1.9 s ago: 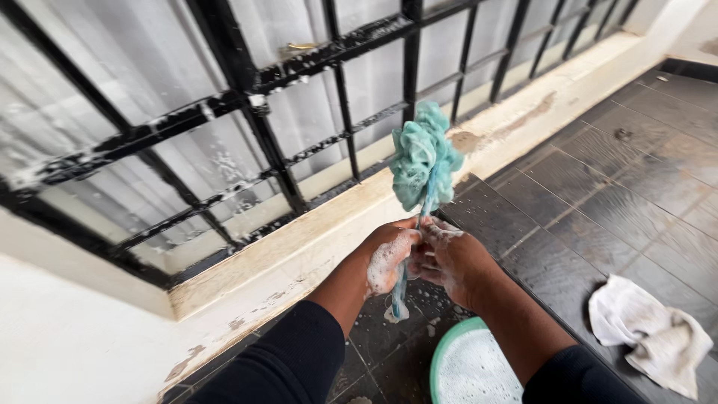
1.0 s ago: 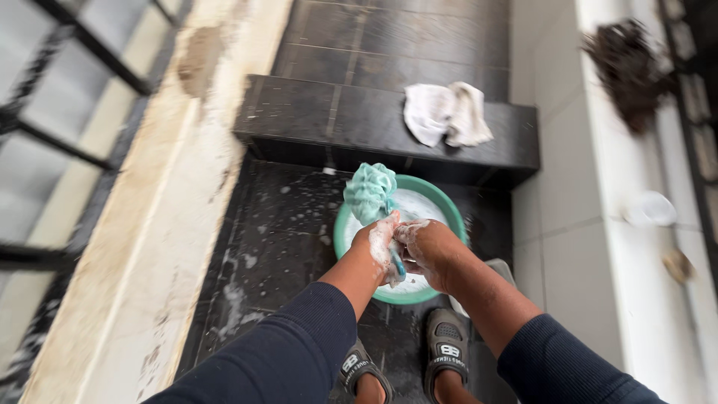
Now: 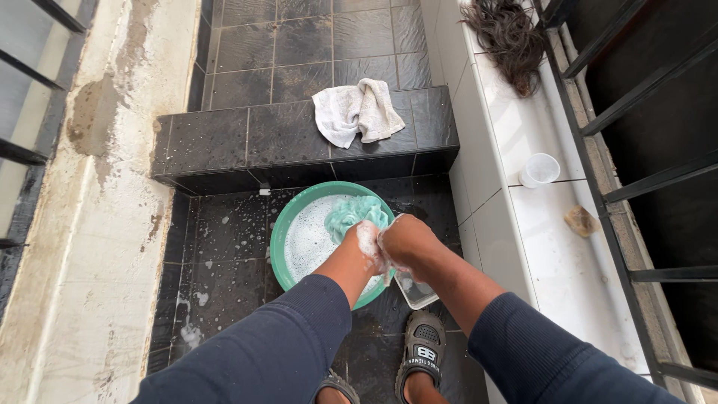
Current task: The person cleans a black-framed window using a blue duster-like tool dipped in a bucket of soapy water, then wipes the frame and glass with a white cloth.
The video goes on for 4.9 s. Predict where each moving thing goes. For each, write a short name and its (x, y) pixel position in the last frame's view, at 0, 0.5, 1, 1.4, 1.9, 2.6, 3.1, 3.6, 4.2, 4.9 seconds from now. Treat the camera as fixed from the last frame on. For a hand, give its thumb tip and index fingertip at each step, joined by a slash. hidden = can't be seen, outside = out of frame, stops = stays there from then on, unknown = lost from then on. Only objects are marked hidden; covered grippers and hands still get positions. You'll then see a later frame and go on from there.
teal mesh scrubber with blue handle: (361, 218) (364, 211) (351, 209) (305, 223) (315, 209) (321, 213) (345, 238) (337, 242) (281, 218) (122, 216)
left hand: (375, 227)/(380, 234) (374, 232)/(382, 238) (366, 237)/(374, 243) (339, 239)/(347, 244) (346, 232)/(354, 236) (341, 243)/(352, 245) (345, 245)/(353, 255) (349, 259)/(356, 266) (312, 226)/(327, 228) (196, 224)/(212, 215)
right hand: (415, 269)/(401, 261) (384, 249)/(375, 246) (359, 241)/(354, 249) (328, 250)/(322, 262) (331, 240)/(325, 246) (338, 248)/(338, 259) (369, 278)/(376, 269) (366, 266)/(358, 281) (316, 236)/(316, 266) (182, 264)/(202, 259)

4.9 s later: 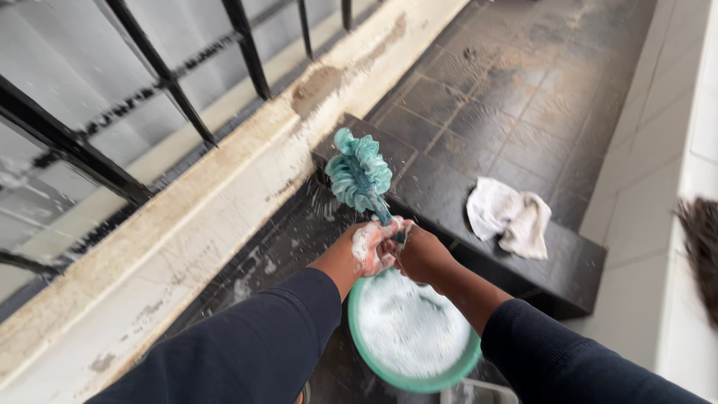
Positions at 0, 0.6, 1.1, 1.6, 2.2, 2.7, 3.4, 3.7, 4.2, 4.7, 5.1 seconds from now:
teal mesh scrubber with blue handle: (366, 189) outside outside outside outside (287, 5) outside outside outside outside outside
left hand: (397, 220)/(407, 220) (307, 38)/(304, 52) outside/(281, 6) outside outside/(272, 12) outside/(260, 18) (257, 10)/(263, 38) outside/(273, 26) outside/(295, 4) outside/(303, 4) outside/(311, 2)
right hand: (386, 244)/(393, 246) (295, 41)/(293, 52) (280, 2)/(271, 11) outside (242, 14)/(240, 16) (254, 75)/(258, 79) (266, 68)/(276, 70) (273, 61)/(272, 54) (311, 22)/(310, 14) (312, 36)/(315, 35) (309, 2)/(317, 5)

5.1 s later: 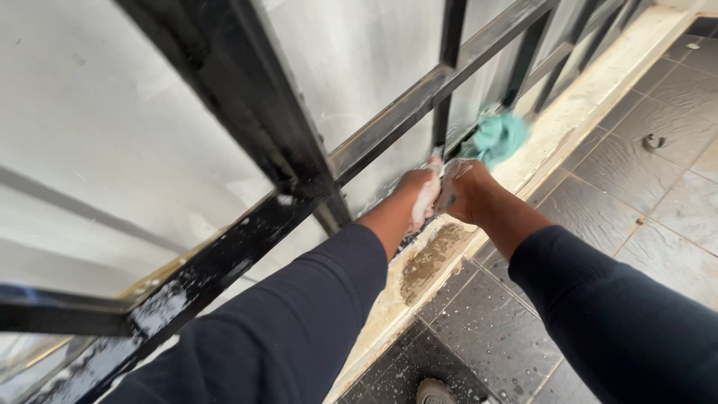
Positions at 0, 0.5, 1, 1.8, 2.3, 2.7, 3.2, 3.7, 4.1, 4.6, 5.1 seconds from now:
teal mesh scrubber with blue handle: (489, 144) (459, 172) (471, 165) (462, 178) (476, 149) (485, 93) (509, 10) outside outside (521, 8) (488, 41)
left hand: (432, 160)/(434, 189) (429, 165)/(431, 195) (428, 174)/(431, 205) (435, 169)/(441, 198) (447, 153)/(448, 179) (487, 138)/(482, 161) (483, 83)/(482, 114) (482, 49)/(474, 87) (459, 31)/(441, 77) (440, 50)/(425, 100) (398, 28)/(422, 82)
right hand: (433, 197)/(444, 203) (448, 212)/(450, 212) (486, 209)/(477, 209) (461, 227)/(466, 223) (454, 211)/(462, 212) (440, 197)/(448, 186) (445, 106)/(430, 120) (465, 68)/(451, 68) (475, 61)/(447, 56) (448, 63)/(433, 72) (425, 165)/(437, 157)

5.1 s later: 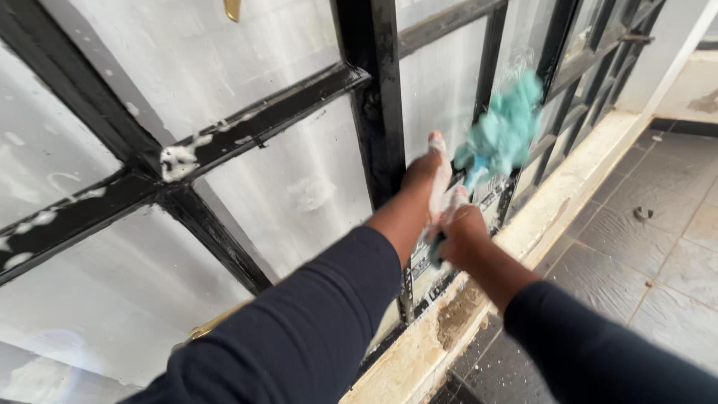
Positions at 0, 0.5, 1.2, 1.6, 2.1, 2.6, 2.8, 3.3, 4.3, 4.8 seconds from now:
teal mesh scrubber with blue handle: (495, 143) (512, 131) (489, 158) (487, 155) (478, 172) (468, 127) (489, 142) (474, 97) (542, 28) (565, 15)
left hand: (434, 132)/(449, 170) (444, 109)/(447, 147) (453, 111)/(451, 146) (457, 122)/(455, 154) (429, 138)/(425, 165) (425, 136)/(436, 170) (459, 142)/(457, 175) (462, 166)/(460, 167) (489, 67)/(487, 101) (507, 46)/(506, 78)
right hand: (448, 239)/(458, 233) (459, 231)/(454, 216) (454, 221)/(439, 237) (451, 210)/(433, 223) (396, 280)/(397, 272) (414, 238)/(407, 243) (432, 202)/(417, 224) (421, 212)/(420, 200) (503, 107)/(496, 112) (514, 61)/(497, 61)

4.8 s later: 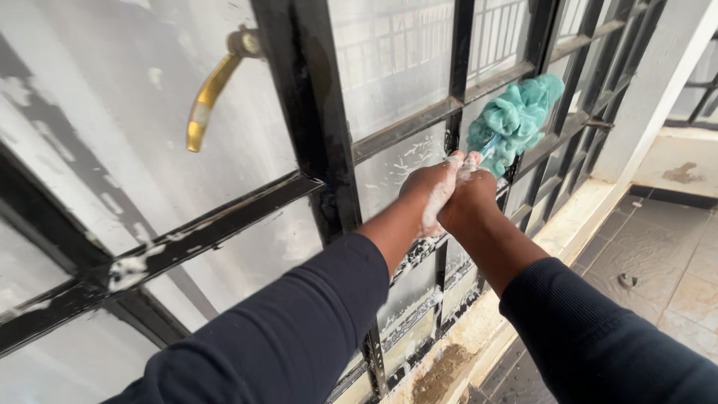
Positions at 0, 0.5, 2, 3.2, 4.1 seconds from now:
teal mesh scrubber with blue handle: (507, 128) (519, 108) (532, 104) (444, 136) (430, 133)
left hand: (454, 153)/(459, 177) (487, 141)/(456, 136) (445, 166)/(441, 146) (380, 200)/(378, 198) (412, 190)/(410, 199)
right hand: (467, 160)/(453, 159) (469, 145)/(436, 142) (477, 156)/(466, 165) (418, 214)/(400, 226) (390, 263)/(368, 270)

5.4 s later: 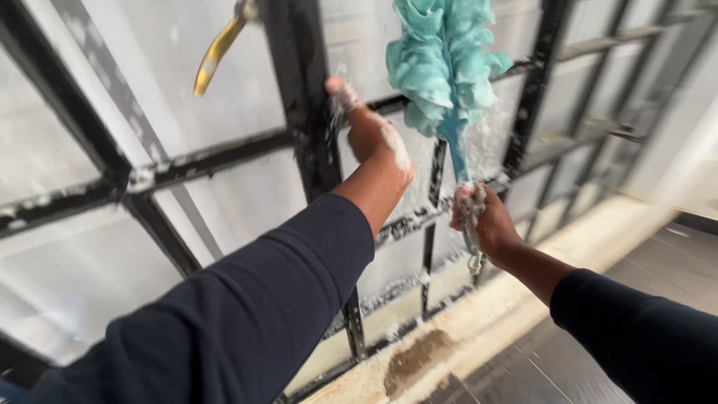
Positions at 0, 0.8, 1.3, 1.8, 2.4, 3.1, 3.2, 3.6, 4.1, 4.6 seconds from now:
teal mesh scrubber with blue handle: (451, 101) (382, 167) (379, 149) (399, 185) (455, 217) (512, 87) (495, 128) (502, 58) (524, 49) (576, 19)
left hand: (330, 84)/(373, 125) (336, 142)/(335, 143) (347, 142)/(343, 148) (451, 181)/(426, 189) (469, 208)/(451, 207) (521, 162)/(489, 172) (524, 154)/(493, 168) (554, 112)/(526, 135) (534, 80)/(507, 100) (552, 79)/(556, 74)
right hand: (467, 189)/(460, 202) (447, 197)/(437, 179) (449, 189)/(439, 171) (489, 223)/(473, 220) (557, 229)/(544, 227) (560, 142)/(547, 131) (551, 144)/(534, 126) (549, 109)/(536, 103) (566, 87)/(554, 91) (591, 102)/(585, 96)

